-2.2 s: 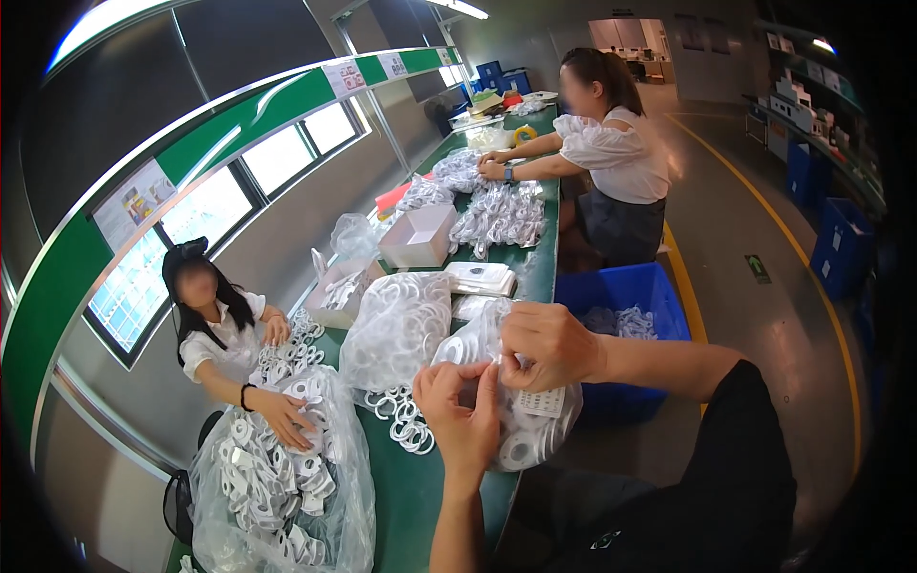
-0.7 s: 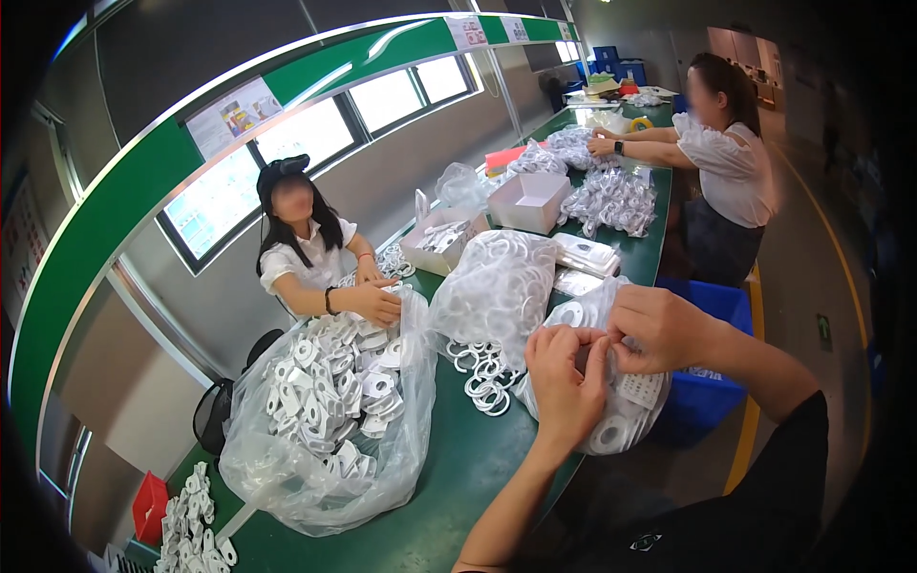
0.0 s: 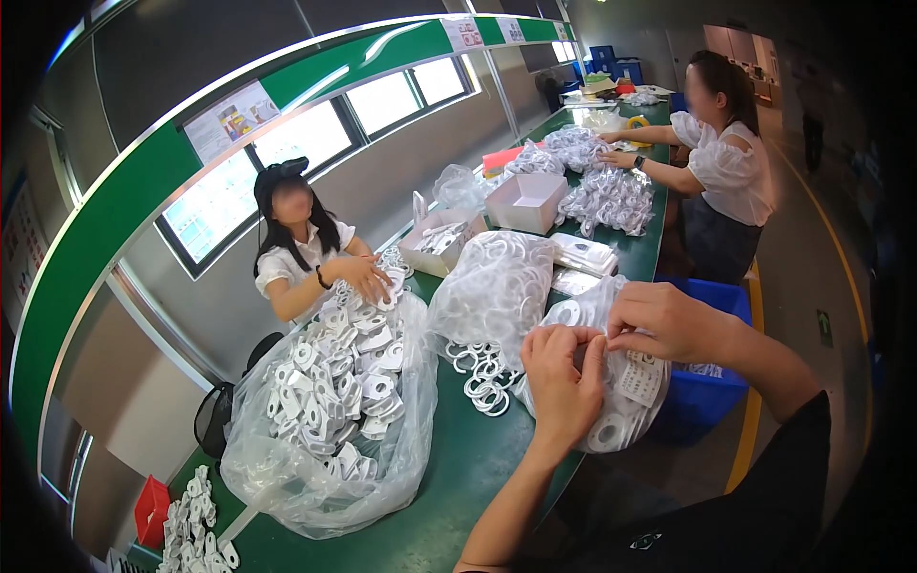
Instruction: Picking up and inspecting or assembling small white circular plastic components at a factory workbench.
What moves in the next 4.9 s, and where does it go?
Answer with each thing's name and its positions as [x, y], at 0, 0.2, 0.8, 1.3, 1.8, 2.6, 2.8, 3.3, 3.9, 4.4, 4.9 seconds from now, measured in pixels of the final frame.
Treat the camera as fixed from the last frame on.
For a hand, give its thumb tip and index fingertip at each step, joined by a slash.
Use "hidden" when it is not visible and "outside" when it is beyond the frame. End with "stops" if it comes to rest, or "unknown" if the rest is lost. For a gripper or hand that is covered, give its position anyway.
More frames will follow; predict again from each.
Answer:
right hand: [619, 350]/[624, 333] [613, 353]/[619, 335] [624, 338]/[629, 324] [611, 345]/[613, 332] [626, 328]/[628, 317] [620, 332]/[627, 327] stops

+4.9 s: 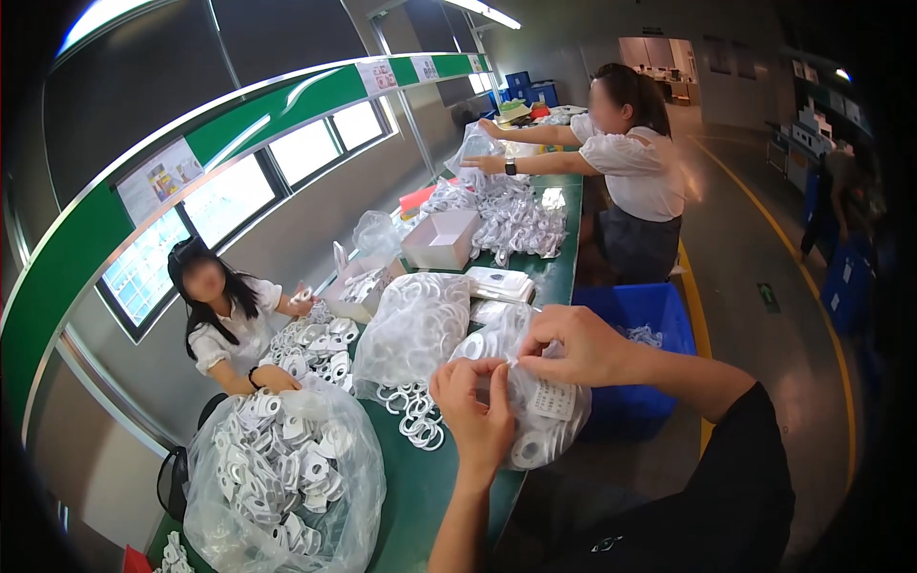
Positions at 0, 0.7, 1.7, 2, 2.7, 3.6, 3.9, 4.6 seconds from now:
clear bag of wide white rings: [527, 394] [536, 393] [526, 393] [527, 392] [525, 390] [518, 439] [515, 375] [463, 342]
left hand: [505, 370]/[497, 369] [522, 375]/[517, 369] [507, 370]/[500, 370] [509, 368]/[503, 369] [507, 368]/[502, 371] [485, 496]/[482, 481] [486, 433]/[484, 420] [414, 391]/[419, 383]
right hand: [529, 362]/[530, 354] [532, 365]/[539, 356] [531, 363]/[529, 358] [524, 359]/[530, 355] [528, 365]/[536, 362] [569, 486]/[576, 478] [530, 451]/[538, 443] [446, 430]/[449, 423]

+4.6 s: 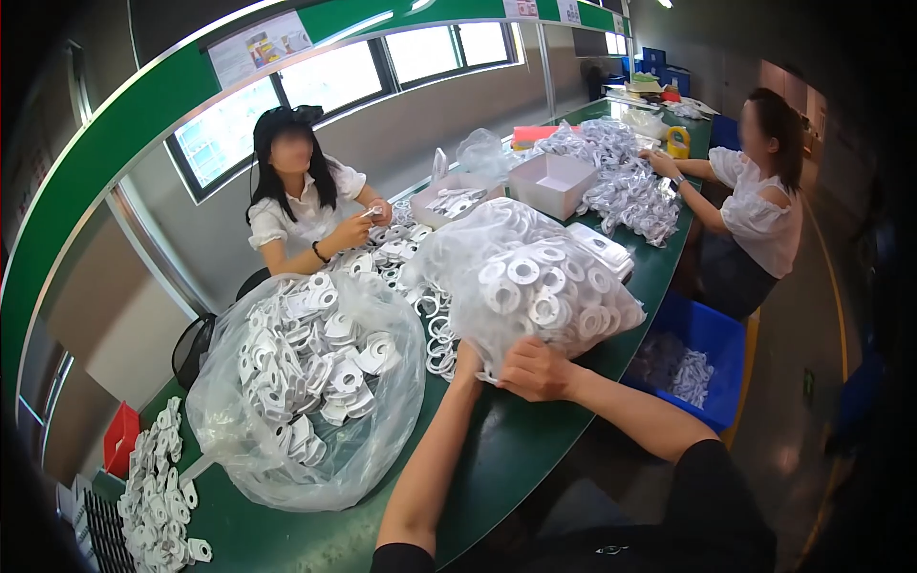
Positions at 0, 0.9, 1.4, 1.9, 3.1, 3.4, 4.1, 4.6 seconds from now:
large clear bag of white plates: [308, 384] [284, 394] [290, 391] stops
left hand: [477, 329]/[484, 322] [384, 407]/[376, 389] [393, 414]/[381, 395] [398, 421]/[389, 403] [430, 386]/[436, 355] [431, 353]/[431, 337] [469, 264]/[454, 260] [438, 310]/[426, 288]
right hand: [499, 385]/[506, 379] [347, 361]/[371, 328] [403, 338]/[397, 312] [463, 334]/[460, 312] [476, 383]/[475, 356] [471, 366]/[482, 330] [457, 393]/[458, 364] [456, 393]/[453, 360]

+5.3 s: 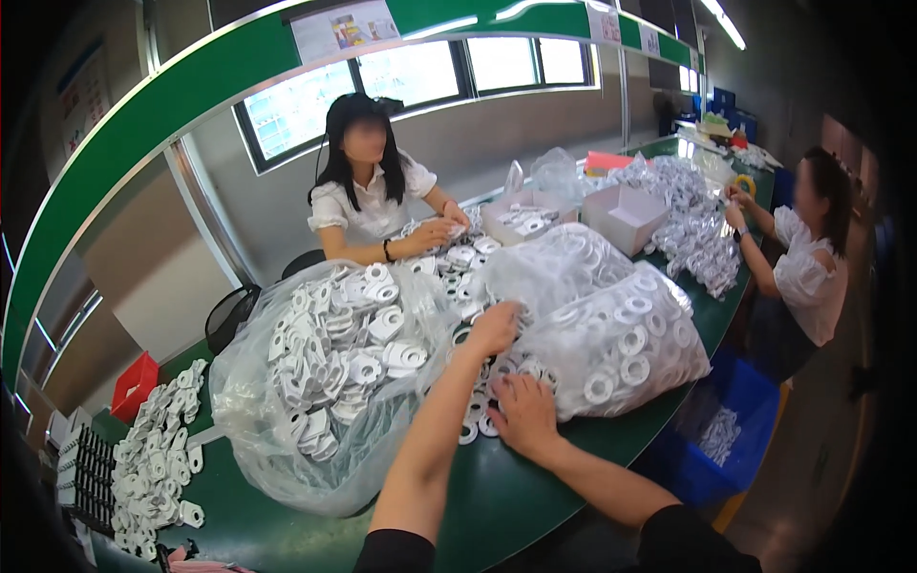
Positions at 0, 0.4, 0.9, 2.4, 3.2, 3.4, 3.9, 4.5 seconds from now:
white plastic plate with hole: hidden hidden hidden [404, 438] [441, 450] [426, 454] [428, 452] [427, 445]
thin white plastic ring: hidden hidden hidden [442, 377] [425, 435] [413, 442] [419, 442] [420, 436]
left hand: [520, 320]/[522, 306] [525, 328]/[521, 318] [464, 407]/[461, 377] [393, 439]/[369, 427] [422, 447]/[445, 438] [412, 450]/[422, 440] [415, 446]/[424, 435] [440, 455]/[423, 428]
right hand: [497, 411]/[502, 385] [503, 409]/[507, 382] [499, 397]/[513, 365] [451, 368]/[441, 361] [429, 428]/[422, 413] [441, 410]/[439, 401] [487, 363]/[489, 355] [445, 407]/[439, 412]

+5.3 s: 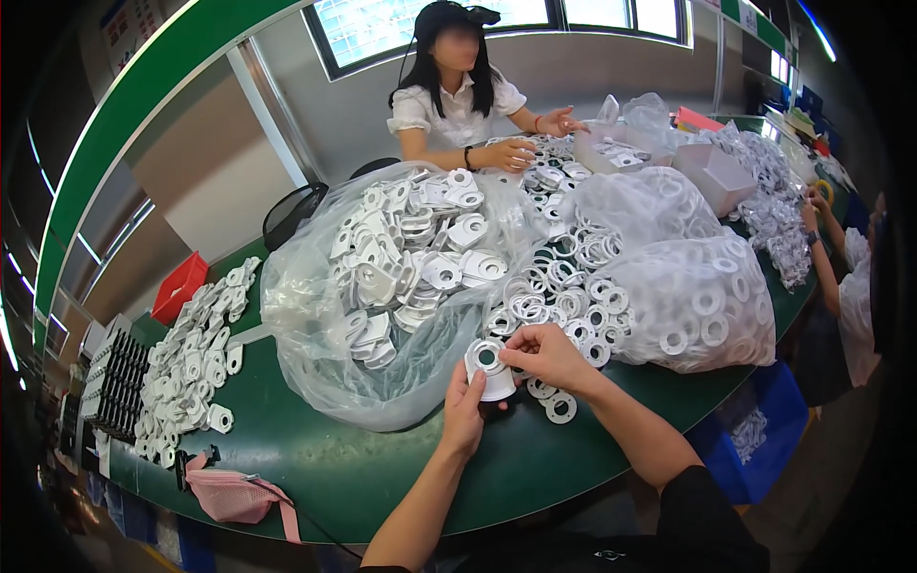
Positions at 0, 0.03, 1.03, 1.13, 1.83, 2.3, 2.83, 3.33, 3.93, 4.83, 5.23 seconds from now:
white plastic plate with hole: [490, 371] [491, 371] [516, 395] [515, 395] [519, 377] [503, 383] [498, 361] [284, 307] hidden hidden hidden
wide white plastic ring: [487, 355] [488, 355] [522, 380] [521, 381] [513, 375] [491, 380] [497, 348] hidden hidden hidden hidden
left hand: [485, 371]/[490, 352] [486, 371]/[491, 352] [506, 370]/[504, 378] [505, 371]/[502, 381] [494, 362]/[508, 374] [479, 368]/[483, 370] [494, 379]/[483, 366] [270, 323]/[286, 331] [363, 289]/[358, 265] [459, 359]/[489, 357] [458, 364]/[475, 362]
right hand: [502, 356]/[505, 357] [503, 356]/[506, 358] [514, 363]/[520, 363] [514, 364]/[521, 364] [512, 356]/[509, 362] [499, 360]/[500, 363] [492, 359]/[499, 356] [521, 327]/[517, 315] [515, 370]/[502, 359] [494, 376]/[485, 367] [510, 335]/[508, 327]

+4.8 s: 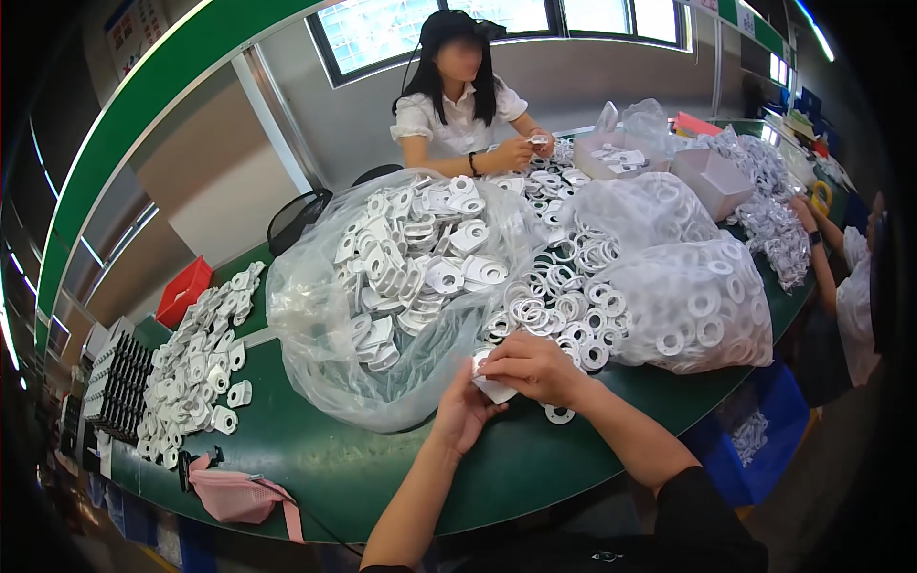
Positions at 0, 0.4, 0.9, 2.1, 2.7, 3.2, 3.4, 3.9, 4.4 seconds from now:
white plastic plate with hole: [493, 381] [479, 382] [489, 378] [482, 380] [504, 401] [494, 376] [510, 376] [509, 395] [499, 393]
wide white plastic ring: hidden hidden [493, 327] [485, 361] [506, 387] [484, 364] [501, 367] [499, 390] [481, 380]
left hand: [462, 361]/[492, 359] [461, 366]/[477, 364] [489, 386]/[495, 360] [484, 379]/[487, 357] [491, 378]/[490, 386] [470, 372]/[474, 363] [484, 375]/[488, 366] [485, 377]/[485, 384] [488, 376]/[476, 358]
right hand: [497, 377]/[487, 367] [512, 337]/[510, 330] [514, 336]/[506, 326] [512, 361]/[496, 358] [499, 372]/[498, 370] [498, 352]/[490, 354] [500, 351]/[496, 358] [494, 372]/[494, 372] [487, 368]/[489, 355]

